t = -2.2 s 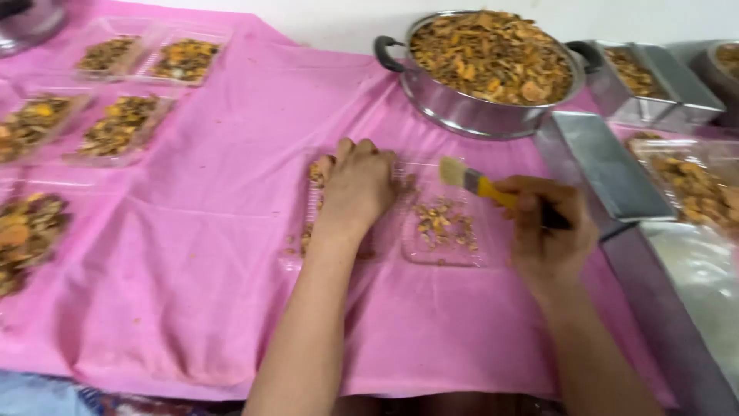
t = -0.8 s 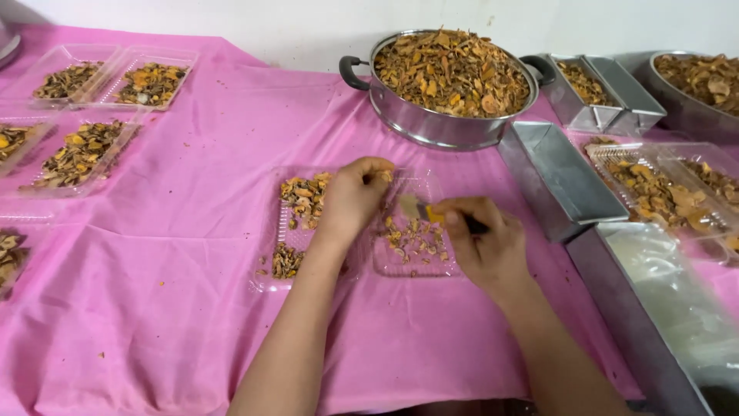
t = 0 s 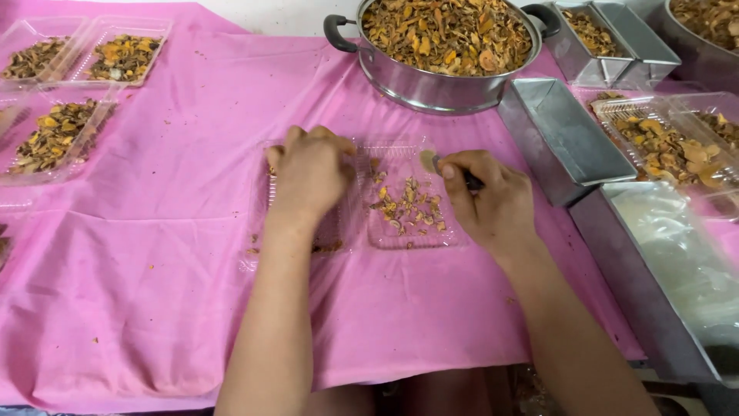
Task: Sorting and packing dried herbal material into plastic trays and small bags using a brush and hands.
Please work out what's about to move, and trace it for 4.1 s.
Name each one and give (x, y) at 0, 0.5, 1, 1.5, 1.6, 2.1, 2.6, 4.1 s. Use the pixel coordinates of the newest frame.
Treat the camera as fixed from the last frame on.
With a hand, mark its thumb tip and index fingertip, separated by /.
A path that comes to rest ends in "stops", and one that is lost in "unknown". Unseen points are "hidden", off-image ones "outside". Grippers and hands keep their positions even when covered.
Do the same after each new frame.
yellow-handled paintbrush: (453, 171) (445, 171) (450, 170) (453, 180) (457, 162) (453, 166) (453, 168) (428, 190)
dried orange herb slice: hidden hidden (390, 166) (384, 147) (382, 141) hidden hidden hidden
left hand: (348, 171)/(354, 162) (395, 212)/(386, 193) (388, 182)/(388, 178) (384, 147)/(392, 141) (381, 147)/(384, 140) (318, 163)/(321, 159) (376, 193)/(378, 189) (370, 124)/(373, 109)
right hand: (448, 165)/(448, 165) (457, 160)/(447, 164) (462, 159)/(452, 163) (485, 171)/(468, 175) (498, 176)/(479, 172) (460, 156)/(461, 161) (465, 155)/(463, 165) (454, 185)/(449, 187)

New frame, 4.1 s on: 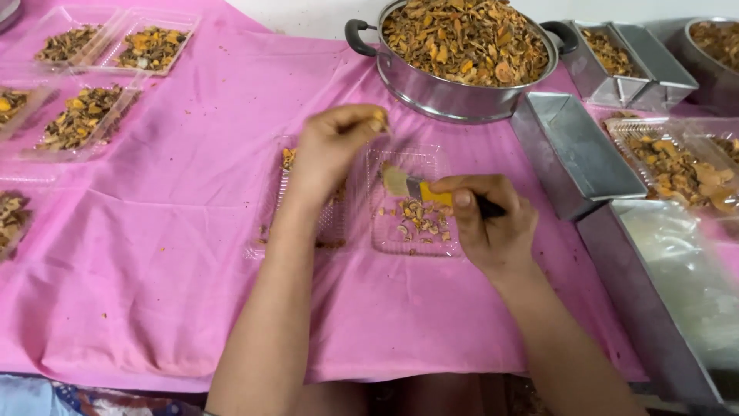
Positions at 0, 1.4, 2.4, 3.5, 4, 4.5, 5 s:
yellow-handled paintbrush: (436, 194) (473, 170) (443, 176) (469, 189) (468, 190) (465, 185) (472, 165)
left hand: (383, 127)/(387, 114) (411, 222)/(415, 207) (387, 131)/(391, 117) (401, 211)/(397, 205) (410, 209)/(406, 207) (406, 146)/(408, 142) (333, 153)/(336, 157)
right hand: (463, 191)/(457, 193) (496, 162)/(488, 170) (468, 189)/(465, 188) (493, 164)/(485, 179) (493, 164)/(487, 181) (516, 175)/(494, 178) (486, 157)/(480, 163)

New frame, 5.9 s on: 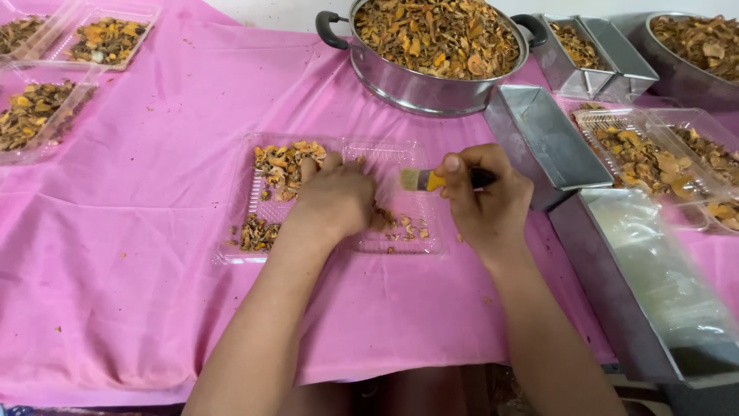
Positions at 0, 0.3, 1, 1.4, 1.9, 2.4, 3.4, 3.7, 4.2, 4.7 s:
yellow-handled paintbrush: (441, 179) (439, 180) (452, 162) (435, 167) (422, 183) (410, 176) (442, 191) (454, 180) (426, 177) (416, 194)
left hand: (383, 222)/(367, 199) (377, 211)/(370, 201) (384, 162)/(390, 141) (385, 152)/(393, 136) (346, 202)/(345, 188) (368, 184)/(373, 187) (381, 204)/(378, 203) (376, 190)/(378, 190) (369, 160)/(370, 166) (385, 217)/(363, 203)
right hand: (451, 151)/(449, 171) (452, 154)/(451, 171) (496, 169)/(480, 164) (470, 171)/(458, 171) (433, 160)/(432, 174) (423, 157)/(412, 166) (444, 166)/(455, 176) (481, 162)/(480, 172) (460, 173)/(449, 180) (421, 166)/(427, 184)

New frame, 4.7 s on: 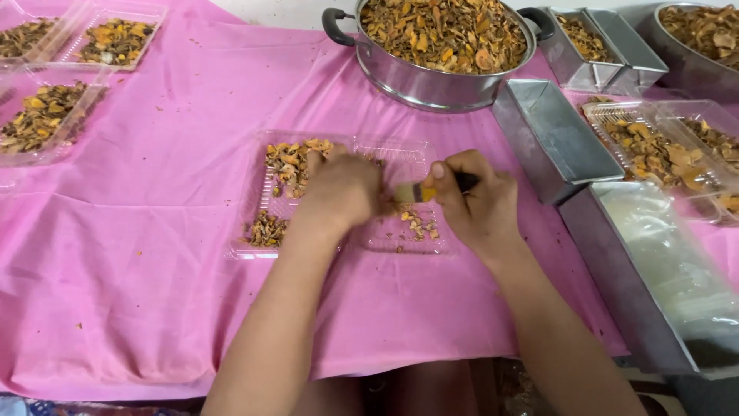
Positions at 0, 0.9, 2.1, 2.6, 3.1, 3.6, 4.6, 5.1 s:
yellow-handled paintbrush: (428, 190) (458, 189) (437, 177) (452, 166) (449, 176) (443, 186) (464, 164) (440, 171)
dried orange herb slice: hidden hidden (384, 141) (318, 122) hidden hidden hidden hidden
left hand: (396, 213)/(373, 200) (388, 211)/(382, 197) (383, 156)/(390, 159) (314, 131)/(319, 129) (389, 223)/(379, 199) (414, 218)/(393, 193) (387, 137)/(387, 125) (313, 160)/(312, 157)
right hand: (433, 161)/(438, 180) (468, 152)/(475, 176) (464, 168)/(458, 178) (459, 152)/(461, 162) (443, 163)/(458, 171) (442, 168)/(457, 174) (520, 161)/(501, 157) (431, 163)/(439, 169)

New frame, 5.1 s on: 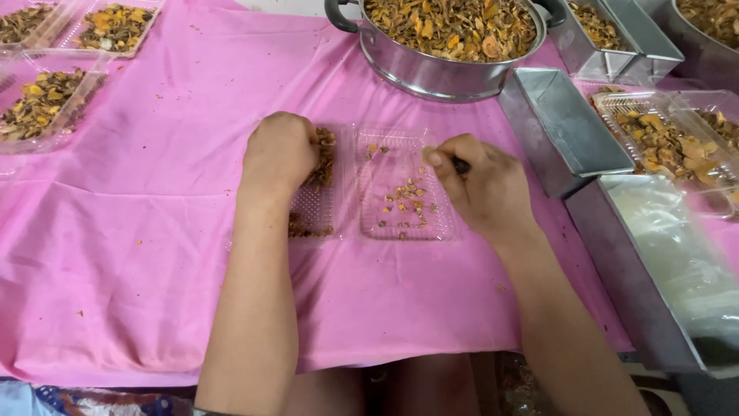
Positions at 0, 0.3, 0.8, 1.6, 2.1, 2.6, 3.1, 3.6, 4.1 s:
yellow-handled paintbrush: (443, 161) (447, 163) (449, 177) (463, 153) (439, 161) (430, 161) (458, 161) (456, 177) (461, 161)
left hand: (314, 149)/(313, 146) (381, 192)/(377, 179) (411, 211)/(389, 187) (394, 140)/(401, 149) (362, 101)/(370, 100) (368, 183)/(369, 176) (393, 196)/(385, 185) (403, 196)/(398, 192) (405, 142)/(405, 124)
right hand: (434, 152)/(442, 158) (444, 147)/(451, 156) (445, 159)/(455, 165) (504, 167)/(497, 165) (469, 154)/(459, 161) (449, 140)/(431, 152) (467, 135)/(455, 154) (436, 155)/(452, 167) (504, 145)/(479, 162)

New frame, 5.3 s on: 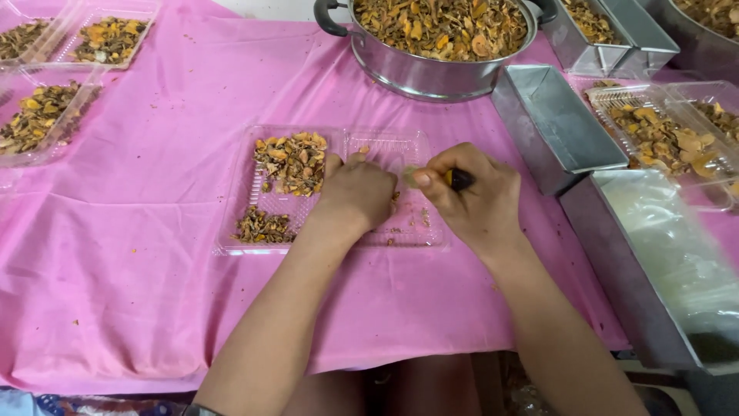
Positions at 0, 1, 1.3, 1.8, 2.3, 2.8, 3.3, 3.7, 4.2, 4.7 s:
yellow-handled paintbrush: (436, 178) (471, 129) (446, 152) (431, 146) (435, 164) (425, 196) (420, 156) (451, 164) (444, 176) (423, 178)
clear plastic clamshell tray: (338, 190) (338, 190) (338, 190) (338, 190) (338, 190) (336, 192) (350, 176) stops
left hand: (387, 203)/(386, 198) (366, 122)/(370, 119) (366, 117)/(364, 109) (305, 131)/(310, 135) (352, 182)/(352, 181) (378, 236)/(377, 212) (377, 190)/(375, 182) (375, 198)/(372, 185) (372, 201)/(370, 191) (374, 202)/(371, 191)
right hand: (416, 167)/(429, 173) (535, 143)/(512, 138) (487, 150)/(466, 150) (435, 138)/(425, 145) (426, 151)/(429, 164) (410, 172)/(418, 191) (419, 149)/(416, 150) (445, 142)/(445, 163) (438, 145)/(435, 171) (428, 150)/(421, 176)

